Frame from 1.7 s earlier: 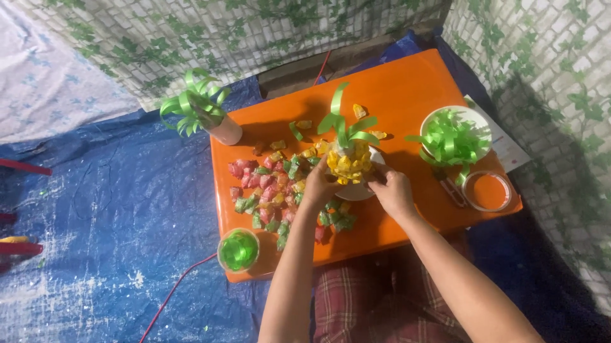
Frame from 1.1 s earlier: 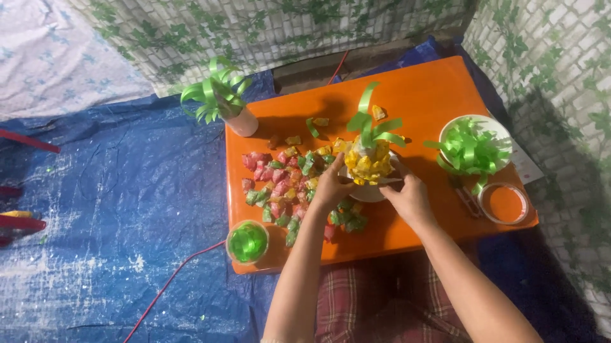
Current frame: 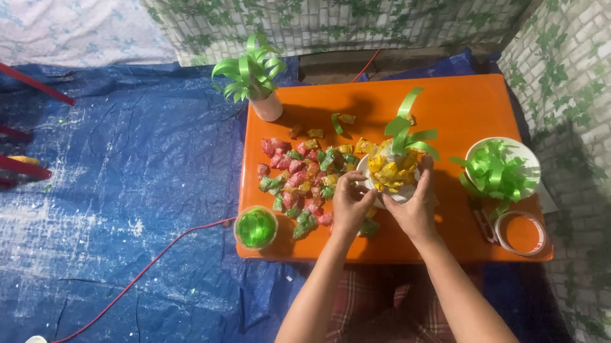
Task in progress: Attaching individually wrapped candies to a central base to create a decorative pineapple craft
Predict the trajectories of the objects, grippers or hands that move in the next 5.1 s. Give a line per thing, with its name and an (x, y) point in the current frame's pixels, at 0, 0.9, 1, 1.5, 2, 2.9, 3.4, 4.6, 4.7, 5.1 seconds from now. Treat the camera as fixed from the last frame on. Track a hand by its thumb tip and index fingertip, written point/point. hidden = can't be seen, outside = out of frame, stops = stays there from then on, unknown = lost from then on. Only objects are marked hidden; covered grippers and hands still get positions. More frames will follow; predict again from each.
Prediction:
yellow wrapped candy: hidden hidden hidden (294, 191) (321, 199) (395, 206) (386, 195) (369, 186) (371, 187) (376, 183)
left hand: (375, 192)/(365, 180) (293, 188)/(296, 179) (299, 186)/(299, 183) (305, 192)/(299, 182) (330, 207)/(320, 200) (315, 198)/(319, 185) (379, 212)/(374, 192) (372, 195)/(364, 183) (374, 194)/(365, 184) (379, 190)/(368, 181)
right hand: (383, 192)/(428, 155) (371, 194)/(425, 162) (375, 197)/(424, 163) (382, 203)/(438, 168) (378, 228)/(398, 213) (400, 210)/(400, 201) (395, 199)/(394, 193) (395, 194)/(429, 145) (391, 197)/(426, 145) (387, 192)/(408, 142)

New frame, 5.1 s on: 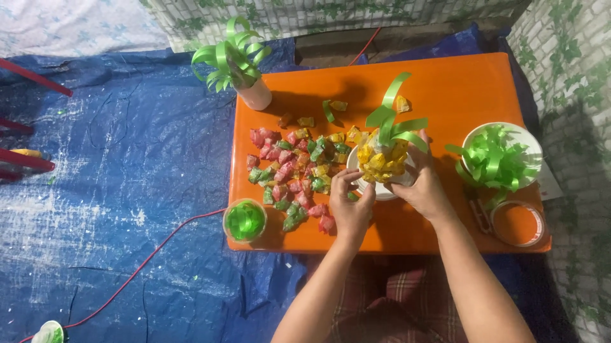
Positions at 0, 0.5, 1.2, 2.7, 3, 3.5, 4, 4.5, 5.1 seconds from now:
left hand: (371, 183)/(360, 174) (371, 182)/(362, 173) (372, 181)/(362, 173) (360, 143)/(357, 127) (367, 144)/(365, 133) (370, 145)/(370, 133) (367, 146)/(369, 136) (352, 182)/(348, 153) (354, 153)/(354, 129)
right hand: (379, 185)/(402, 132) (376, 190)/(398, 142) (377, 187)/(388, 145) (378, 187)/(398, 150) (373, 187)/(393, 150) (374, 190)/(394, 150) (368, 188)/(389, 151) (378, 187)/(394, 152) (377, 190)/(395, 147)

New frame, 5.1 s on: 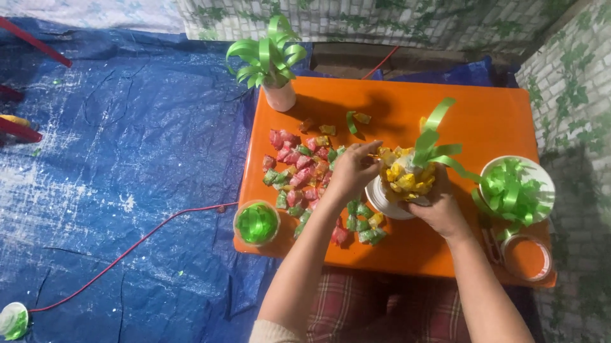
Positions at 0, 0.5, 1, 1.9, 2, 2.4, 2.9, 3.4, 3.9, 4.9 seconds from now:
left hand: (379, 167)/(380, 144) (374, 183)/(373, 153) (379, 200)/(370, 168) (385, 185)/(392, 168) (388, 184)/(393, 167) (388, 184)/(395, 169) (390, 185)/(391, 172) (384, 189)/(386, 170) (387, 186)/(388, 173) (371, 203)/(362, 174)
right hand: (395, 207)/(419, 166) (398, 200)/(423, 171) (403, 208)/(414, 167) (399, 204)/(413, 158) (401, 205)/(414, 159) (405, 200)/(412, 159) (395, 206)/(410, 158) (389, 202)/(406, 158) (389, 208)/(412, 157) (384, 206)/(426, 154)

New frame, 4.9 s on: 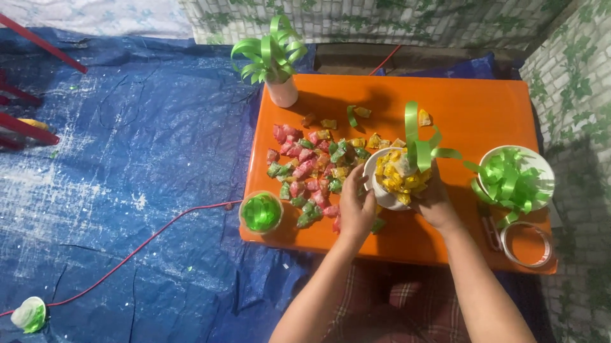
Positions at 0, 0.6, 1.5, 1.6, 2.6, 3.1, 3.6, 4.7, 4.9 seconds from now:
left hand: (371, 193)/(362, 165) (377, 195)/(362, 163) (394, 198)/(382, 188) (393, 196)/(383, 189) (395, 194)/(384, 187) (398, 196)/(383, 187) (386, 206)/(371, 192) (291, 163)/(288, 157) (311, 144)/(311, 138)
right hand: (384, 196)/(423, 144) (396, 188)/(417, 157) (404, 187)/(421, 172) (406, 192)/(422, 179) (417, 219)/(425, 212) (413, 201)/(422, 198) (399, 197)/(411, 181) (386, 189)/(425, 166) (386, 189)/(428, 166)

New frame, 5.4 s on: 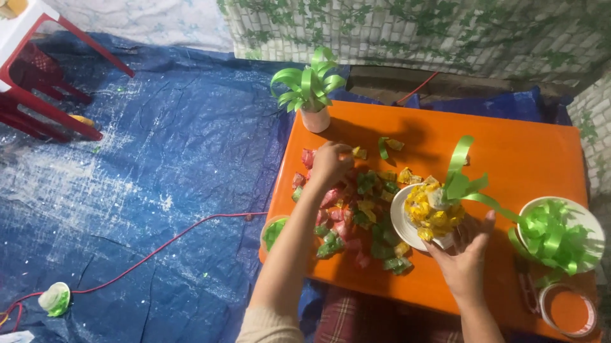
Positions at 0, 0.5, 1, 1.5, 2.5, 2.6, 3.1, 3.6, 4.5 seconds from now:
yellow wrapped candy: (346, 157) (361, 187) (405, 254) (459, 270) (406, 265) (389, 252) (422, 234) (425, 235) hidden
left hand: (350, 158)/(352, 150) (356, 194)/(360, 173) (405, 262)/(403, 251) (420, 268)/(412, 246) (404, 265)/(397, 250) (391, 254)/(388, 243) (424, 244)/(407, 232) (426, 241)/(411, 232) (414, 227)/(403, 217)
right hand: (427, 244)/(493, 213) (420, 252)/(493, 220) (423, 274)/(448, 248) (450, 273)/(456, 265) (406, 275)/(406, 260) (411, 273)/(426, 252) (430, 232)/(459, 216) (431, 219)/(444, 214) (428, 223)/(445, 204)

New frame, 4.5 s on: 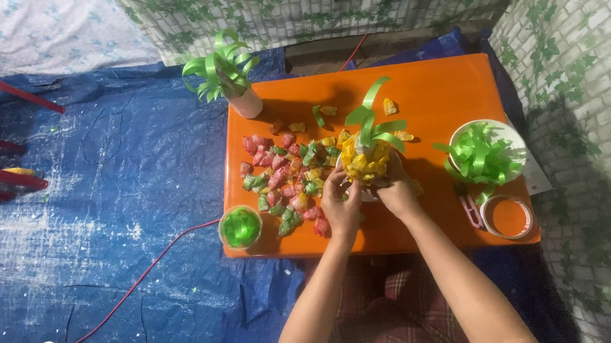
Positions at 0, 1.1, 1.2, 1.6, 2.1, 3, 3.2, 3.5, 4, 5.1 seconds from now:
left hand: (357, 181)/(346, 174) (354, 181)/(343, 174) (354, 181)/(343, 174) (355, 180)/(344, 173) (355, 183)/(341, 173) (354, 183)/(344, 176) (354, 183)/(343, 175) (355, 190)/(337, 177) (354, 194)/(331, 178) (300, 205)/(293, 202)
right hand: (368, 173)/(378, 151) (361, 179)/(375, 152) (361, 180)/(374, 149) (359, 182)/(375, 153) (358, 178)/(378, 145) (358, 173)/(390, 134) (357, 172)/(392, 133) (357, 171)/(398, 131) (353, 177)/(398, 132) (383, 222)/(417, 177)

